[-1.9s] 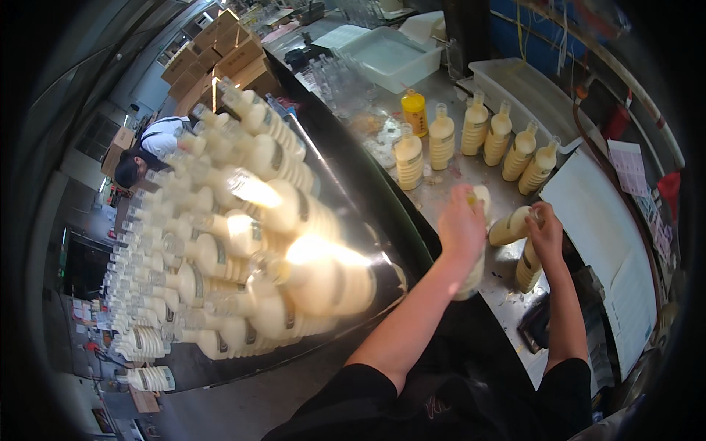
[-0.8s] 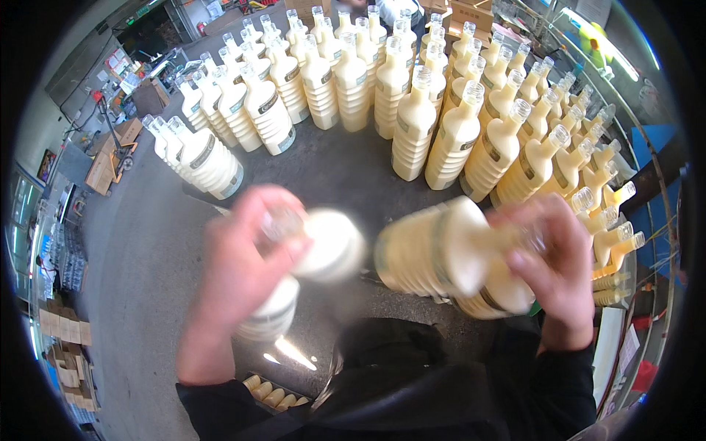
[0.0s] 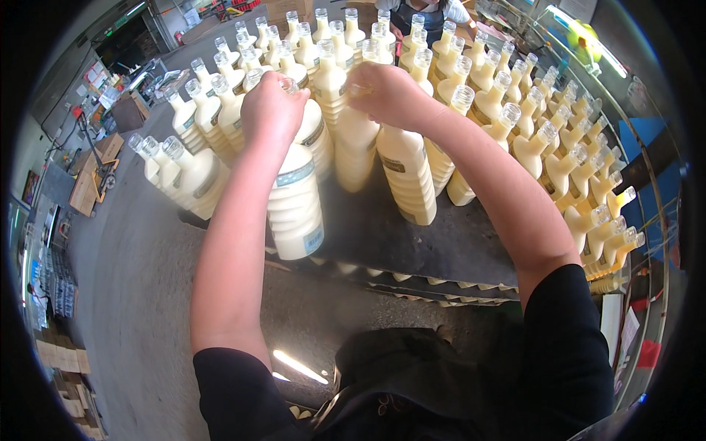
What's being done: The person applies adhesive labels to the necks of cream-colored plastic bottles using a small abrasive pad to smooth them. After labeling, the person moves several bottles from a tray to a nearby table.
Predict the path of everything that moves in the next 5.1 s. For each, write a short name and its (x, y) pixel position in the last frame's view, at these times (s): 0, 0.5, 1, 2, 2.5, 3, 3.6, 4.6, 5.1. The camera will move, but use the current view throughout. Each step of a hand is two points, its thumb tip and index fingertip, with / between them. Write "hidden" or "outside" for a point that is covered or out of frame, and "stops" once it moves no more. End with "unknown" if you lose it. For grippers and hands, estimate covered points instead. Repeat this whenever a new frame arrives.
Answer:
cream plastic bottle: (312, 137) (311, 132) (360, 141) stops
cream plastic bottle: (295, 202) (289, 194) (283, 199) (243, 195) (231, 196) hidden hidden hidden hidden
cream plastic bottle: (408, 172) (401, 150) (398, 144) (461, 131) stops
cream plastic bottle: (573, 219) (573, 219) (573, 219) (573, 219) (573, 219) (573, 219) (573, 219) (573, 222) (578, 257)
cream plastic bottle: (609, 282) (609, 282) (609, 282) (609, 282) (609, 282) (609, 282) (603, 286) (587, 287) (588, 289)
left hand: (299, 94)/(280, 86) (294, 91)/(269, 64) (270, 150)/(241, 132) (218, 148)/(197, 135) (198, 151)/(181, 137) (359, 219)/(312, 168) (593, 316)/(599, 314) (580, 206)/(576, 195) (593, 225)/(595, 215)
right hand: (348, 105)/(351, 88) (377, 78)/(382, 69) (386, 70)/(395, 67) (449, 275)/(448, 257) (454, 309)/(452, 292) (525, 336)/(534, 320) (614, 278)/(622, 277) (613, 258)/(615, 257) (613, 259)/(613, 258)

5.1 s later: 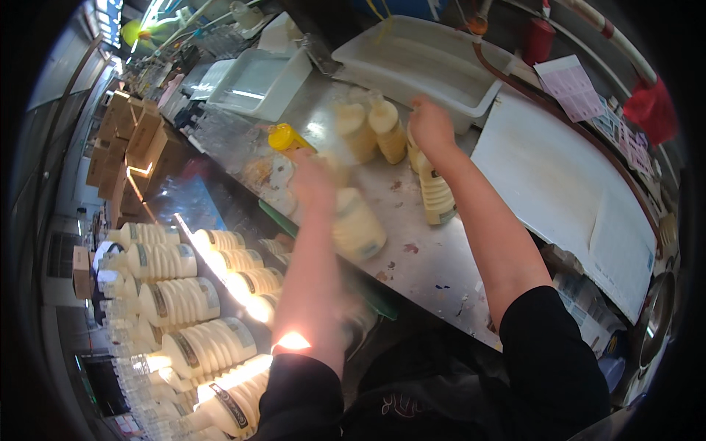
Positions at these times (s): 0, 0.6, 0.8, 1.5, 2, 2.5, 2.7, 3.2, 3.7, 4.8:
cream plastic bottle: (329, 171) (280, 326) (268, 373) outside outside (214, 435) stops
cream plastic bottle: (355, 224) (414, 360) (361, 402) outside outside outside outside outside outside outside
cream plastic bottle: (417, 152) (417, 166) (431, 209) outside outside outside stops
cream plastic bottle: (437, 193) (437, 217) (462, 280) outside outside outside outside outside (217, 440) (183, 413)
left hand: (322, 160)/(306, 151) (419, 287)/(402, 272) (425, 387)/(412, 373) outside outside outside outside outside outside outside
right hand: (410, 113)/(413, 105) (423, 152)/(424, 137) (453, 206)/(448, 187) outside outside outside outside outside outside outside

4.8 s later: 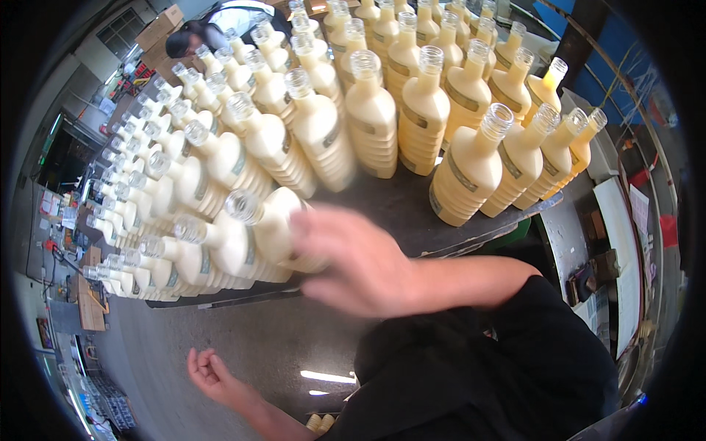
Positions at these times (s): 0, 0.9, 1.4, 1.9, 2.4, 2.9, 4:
cream plastic bottle: (560, 129) (560, 129) (560, 129) (557, 135) (592, 152) (561, 287) (353, 211)
cream plastic bottle: (574, 143) (574, 143) (569, 149) (563, 171) (603, 193) (591, 299) (403, 186)
left hand: (215, 356)/(194, 346) (388, 241)/(374, 244) (408, 225)/(385, 226) (406, 232)/(389, 233) (392, 251)/(384, 252) (395, 253)/(393, 242) (352, 149)/(316, 140)
right hand: (311, 288)/(297, 239) (580, 193)/(590, 184) (580, 122)/(582, 123) (562, 124)/(564, 120) (607, 151)/(607, 147) (614, 252)/(614, 221) (348, 94)/(360, 87)

